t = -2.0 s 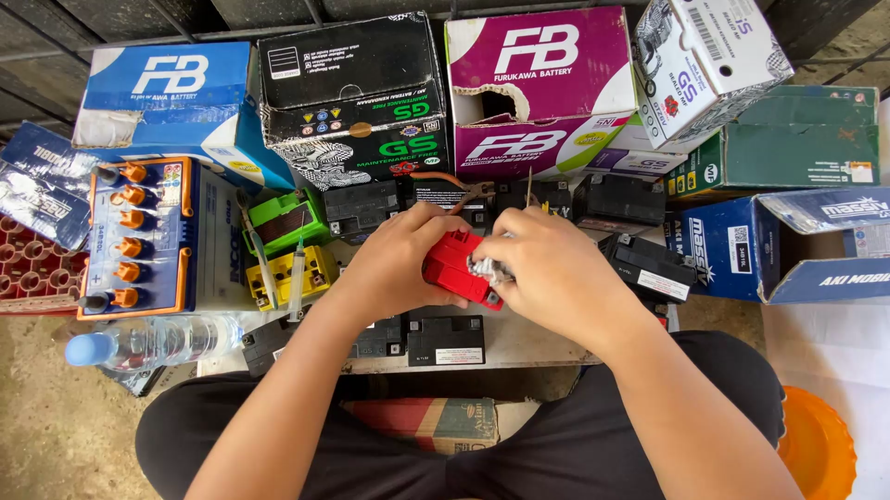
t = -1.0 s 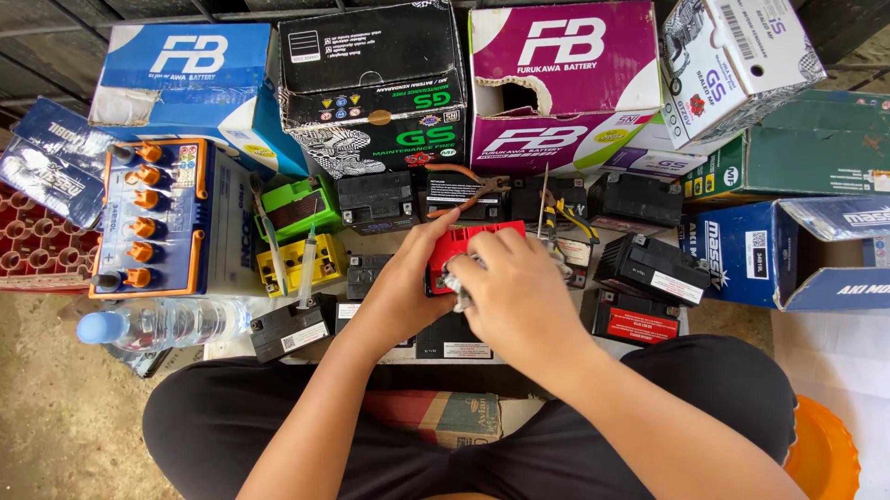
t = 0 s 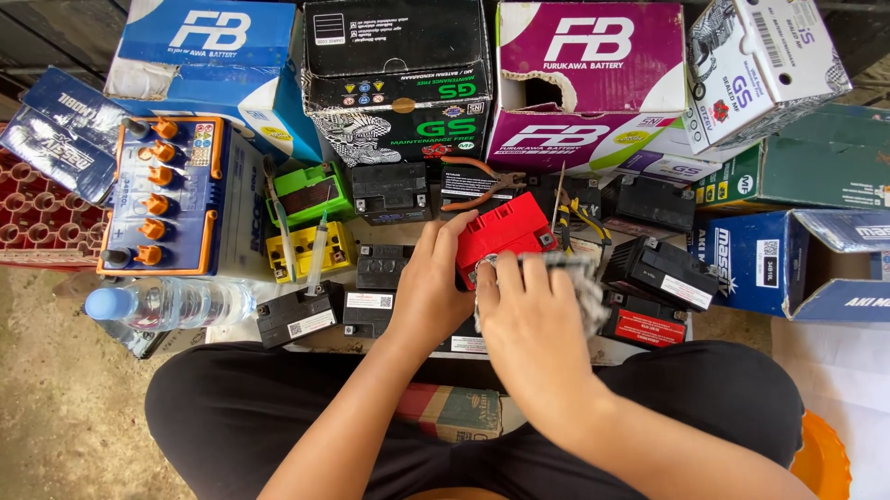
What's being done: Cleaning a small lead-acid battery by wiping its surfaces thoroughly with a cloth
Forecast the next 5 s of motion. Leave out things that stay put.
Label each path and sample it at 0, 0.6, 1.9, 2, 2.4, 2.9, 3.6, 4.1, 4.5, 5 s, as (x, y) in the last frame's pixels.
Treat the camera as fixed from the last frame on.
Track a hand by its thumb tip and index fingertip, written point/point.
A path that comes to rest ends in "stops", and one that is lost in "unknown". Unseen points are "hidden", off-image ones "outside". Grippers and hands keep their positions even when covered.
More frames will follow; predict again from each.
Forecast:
small black battery with red top: (503, 237) (503, 242) (509, 244) (509, 241) (509, 244) (501, 245) (503, 243) (501, 246) (488, 246) (484, 246)
grey and white checked cloth: (563, 282) (489, 300) (494, 293) (493, 294) (510, 326) (523, 283) (543, 317) (555, 271) (561, 261) (525, 263)
left hand: (474, 283)/(473, 215) (474, 283)/(471, 219) (470, 286)/(479, 214) (470, 286)/(480, 216) (485, 288)/(477, 217) (487, 285)/(475, 217) (497, 288)/(473, 218) (498, 292)/(470, 225) (499, 285)/(457, 219) (494, 276)/(453, 226)
right hand: (496, 303)/(494, 256) (493, 321)/(497, 273) (495, 316)/(489, 273) (495, 318)/(491, 274) (508, 337)/(499, 293) (529, 281)/(526, 242) (542, 324)/(528, 291) (556, 275)/(552, 259) (561, 263)/(561, 239) (525, 274)/(523, 255)

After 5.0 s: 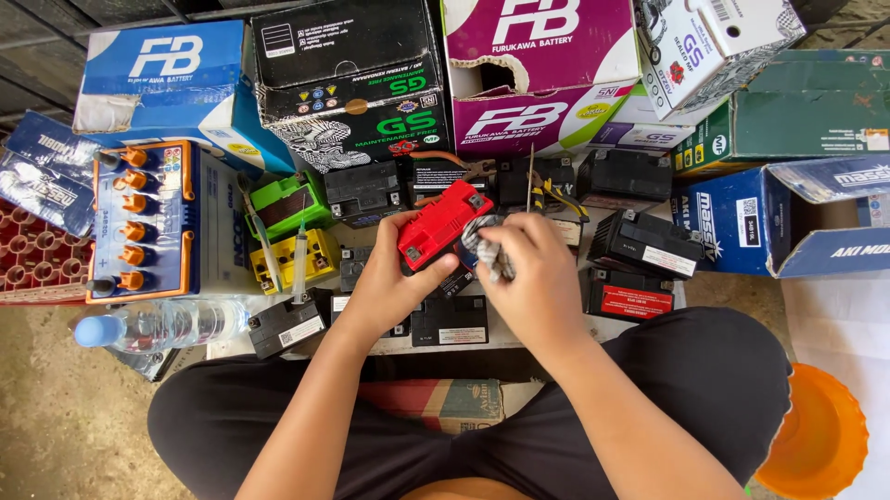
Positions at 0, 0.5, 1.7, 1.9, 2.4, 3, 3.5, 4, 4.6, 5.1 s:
small black battery with red top: (448, 232) (441, 231) (450, 232) (454, 232) (466, 252) (463, 257) (463, 257) (461, 253) (426, 252) (419, 251)
grey and white checked cloth: (487, 244) (461, 264) (522, 292) (542, 301) (524, 243) (506, 278) (534, 330) (523, 217) (453, 277) (448, 287)
left hand: (457, 261)/(418, 216) (443, 245)/(417, 212) (452, 276)/(441, 197) (453, 273)/(465, 194) (494, 314)/(452, 201) (474, 316)/(442, 194) (507, 312)/(458, 192) (477, 279)/(439, 183) (434, 269)/(413, 194) (431, 263)/(410, 192)
right hand: (489, 256)/(482, 236) (464, 267)/(456, 248) (508, 269)/(505, 249) (527, 276)/(521, 259) (522, 219)/(520, 207) (490, 242)/(490, 224) (502, 294)/(498, 283) (520, 190)/(525, 184) (453, 289)/(448, 259) (447, 288)/(440, 268)

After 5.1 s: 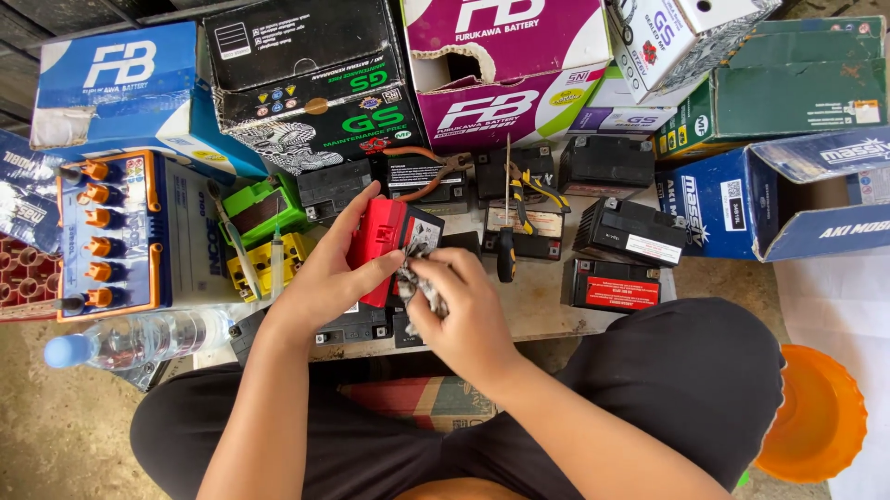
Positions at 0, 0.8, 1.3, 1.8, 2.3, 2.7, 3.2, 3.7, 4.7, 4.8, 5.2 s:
small black battery with red top: (389, 250) (392, 249) (394, 249) (386, 248) (396, 309) (407, 327) (399, 296) (418, 245) (426, 259) (423, 261) (411, 248)
grey and white checked cloth: (420, 286) (431, 234) (439, 246) (447, 243) (444, 277) (449, 281) (475, 329) (509, 228) (510, 232) (507, 232) (492, 244)
left hand: (400, 263)/(378, 189) (406, 261)/(380, 183) (402, 264)/(379, 182) (400, 263)/(380, 182) (403, 351)/(363, 239) (396, 369)/(369, 243) (383, 318)/(339, 215) (439, 256)/(406, 188) (443, 256)/(450, 208) (443, 253)/(443, 208) (417, 219)/(381, 192)
right hand: (420, 288)/(411, 267) (433, 246)/(422, 217) (439, 241)/(429, 217) (450, 228)/(438, 204) (433, 270)/(417, 249) (444, 281)/(422, 264) (468, 329)/(442, 315) (508, 211)/(501, 185) (506, 211)/(501, 189) (505, 212)/(500, 189) (490, 222)/(483, 197)

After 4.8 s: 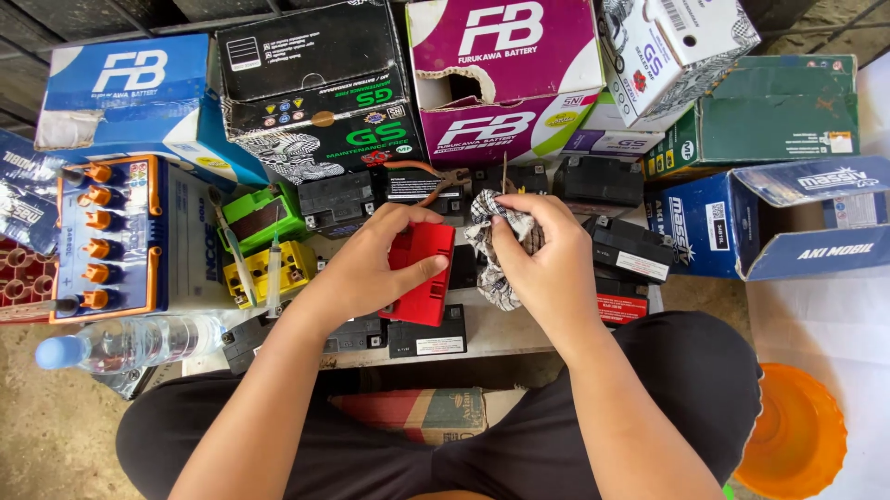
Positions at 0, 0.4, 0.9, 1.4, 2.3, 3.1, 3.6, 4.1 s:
grey and white checked cloth: (501, 244) (485, 256) (462, 264) (467, 276) (469, 282) (482, 310) (486, 311) (479, 299)
left hand: (438, 264)/(438, 220) (413, 230)/(379, 204) (422, 324)/(416, 223) (449, 298)/(402, 213) (436, 292)/(400, 222) stops
right hand: (499, 226)/(494, 204) (484, 235)/(477, 211) (467, 236)/(460, 210) (467, 252)/(459, 229) (464, 239)/(459, 221) (477, 274)/(463, 255) (475, 266)/(461, 254) (469, 251)/(459, 236)

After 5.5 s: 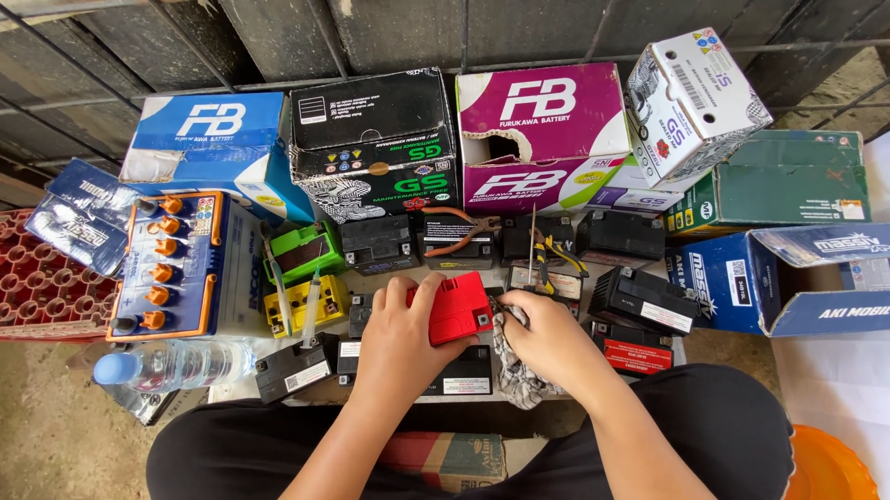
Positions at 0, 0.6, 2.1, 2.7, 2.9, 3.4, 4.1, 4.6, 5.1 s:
grey and white checked cloth: (516, 361) (514, 350) (508, 337) (504, 335) (518, 356) (504, 336) (523, 305) (436, 301) (442, 302)
left hand: (467, 344)/(439, 277) (465, 345)/(438, 276) (469, 344)/(438, 278) (469, 343)/(438, 277) (469, 346)/(439, 278) (467, 348)/(442, 278) (439, 364)/(422, 295) stops
right hand: (509, 318)/(493, 306) (506, 310)/(493, 293) (497, 292)/(489, 282) (499, 292)/(490, 279) (503, 318)/(492, 305) (497, 293)/(488, 282) (527, 289)/(523, 273) (429, 327)/(415, 293) (445, 315)/(431, 284)

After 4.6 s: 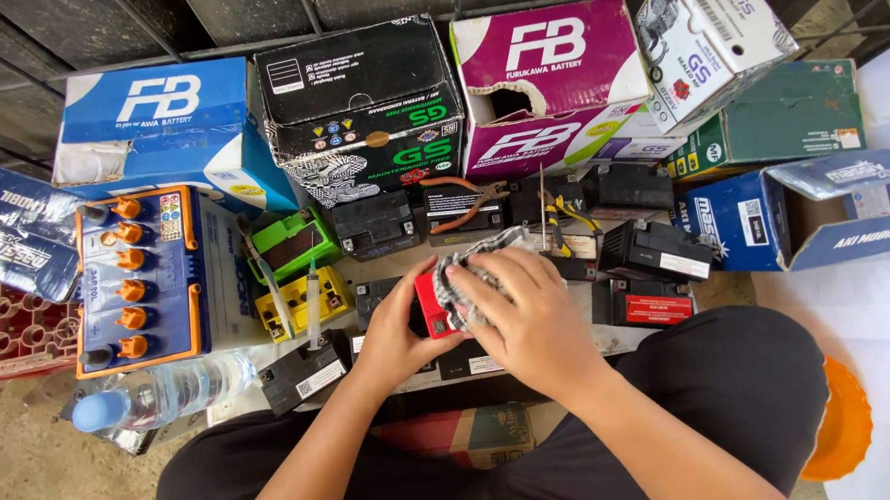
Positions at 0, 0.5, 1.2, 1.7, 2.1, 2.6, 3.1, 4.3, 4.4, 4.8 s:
small black battery with red top: (459, 293) (461, 295) (461, 298) (461, 298) (461, 296) (465, 295) (475, 286) stops
grey and white checked cloth: (470, 275) (474, 275) (464, 292) (480, 283) (483, 287) (436, 296) (422, 299) (439, 326) (449, 327) (428, 328)
left hand: (469, 337)/(435, 265) (469, 339)/(439, 269) (469, 341)/(441, 274) (469, 340)/(441, 273) (465, 340)/(438, 275) (465, 340)/(436, 282) (464, 333)/(436, 282) (445, 335)/(437, 277) (453, 336)/(436, 278) (457, 328)/(439, 271)
right hand: (465, 304)/(447, 269) (478, 288)/(462, 257) (468, 298)/(449, 274) (488, 298)/(474, 267) (492, 300)/(479, 268) (446, 307)/(427, 283) (434, 315)/(412, 287) (447, 355)/(430, 318) (454, 350)/(440, 316) (433, 341)/(422, 319)

